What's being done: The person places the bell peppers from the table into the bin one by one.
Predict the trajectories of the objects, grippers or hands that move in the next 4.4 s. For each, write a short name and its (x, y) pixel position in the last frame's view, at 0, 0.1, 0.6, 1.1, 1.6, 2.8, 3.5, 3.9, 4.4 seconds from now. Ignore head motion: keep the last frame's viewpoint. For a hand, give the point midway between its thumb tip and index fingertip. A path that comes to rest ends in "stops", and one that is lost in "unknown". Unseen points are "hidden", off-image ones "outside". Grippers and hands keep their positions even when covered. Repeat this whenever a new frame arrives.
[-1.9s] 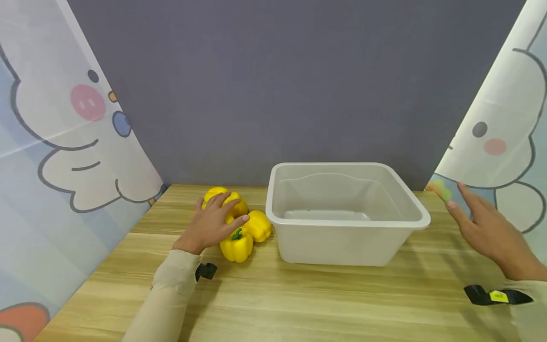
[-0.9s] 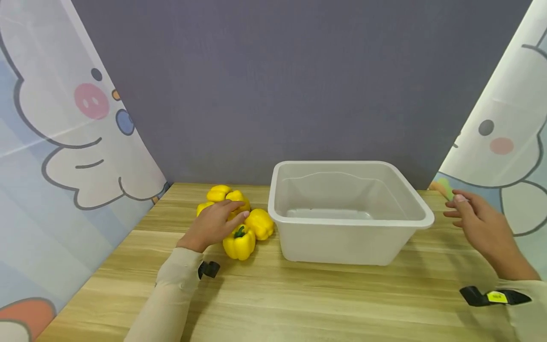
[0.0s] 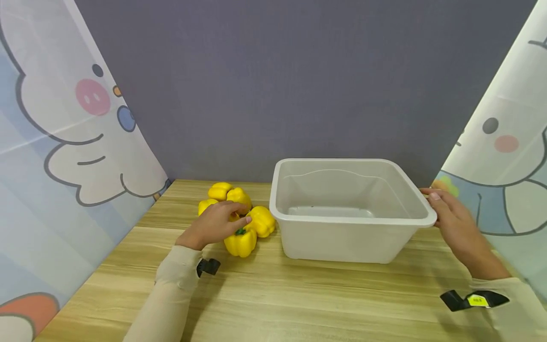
yellow bell pepper: (240, 241) (240, 241) (240, 241) (241, 238) (242, 239) (246, 233) (248, 221) (249, 217) (251, 210)
left hand: (248, 219) (248, 220) (246, 227) (249, 240) (249, 241) (251, 228) (249, 219) (247, 214) (249, 206)

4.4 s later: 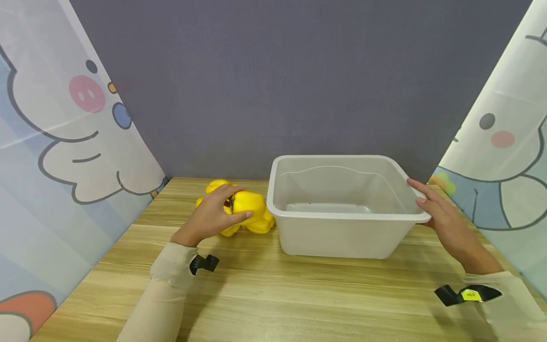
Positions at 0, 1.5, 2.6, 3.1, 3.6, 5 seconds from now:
yellow bell pepper: (248, 207) (250, 196) (253, 176) (260, 170) (264, 167) (282, 166)
left hand: (246, 203) (249, 197) (249, 177) (256, 170) (260, 168) (277, 164)

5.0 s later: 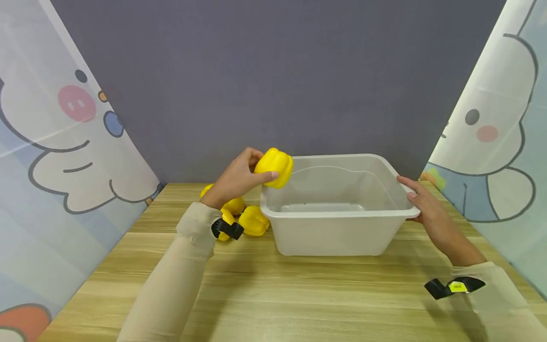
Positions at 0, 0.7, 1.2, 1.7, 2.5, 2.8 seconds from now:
yellow bell pepper: (273, 168) (277, 165) (285, 166) (293, 163) (314, 166) (319, 171)
left hand: (269, 166) (273, 163) (282, 163) (292, 159) (316, 161) (321, 166)

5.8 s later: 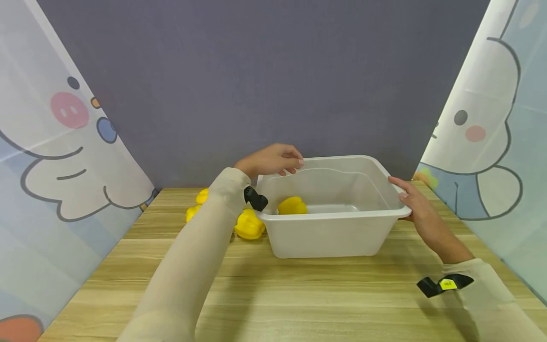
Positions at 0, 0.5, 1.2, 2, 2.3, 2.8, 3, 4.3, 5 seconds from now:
left hand: (303, 164) (283, 160) (258, 167) (238, 187) (237, 196) (240, 201) (241, 203) (249, 221) (255, 224)

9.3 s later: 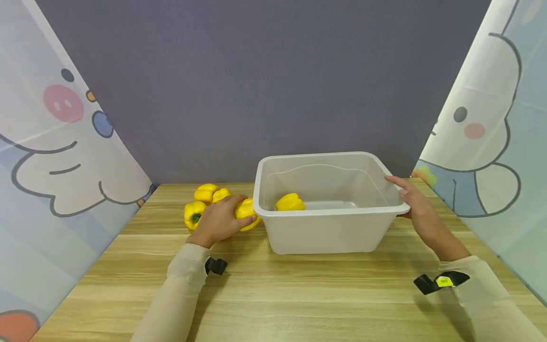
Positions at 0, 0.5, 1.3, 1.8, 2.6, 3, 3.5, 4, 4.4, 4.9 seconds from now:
yellow bell pepper: (246, 213) (243, 207) (238, 201) (237, 198) (236, 198) (234, 195) (234, 189) (235, 185) (236, 181) (241, 175)
left hand: (249, 210) (244, 200) (240, 192) (235, 189) (234, 188) (230, 186) (227, 180) (227, 175) (227, 171) (233, 164)

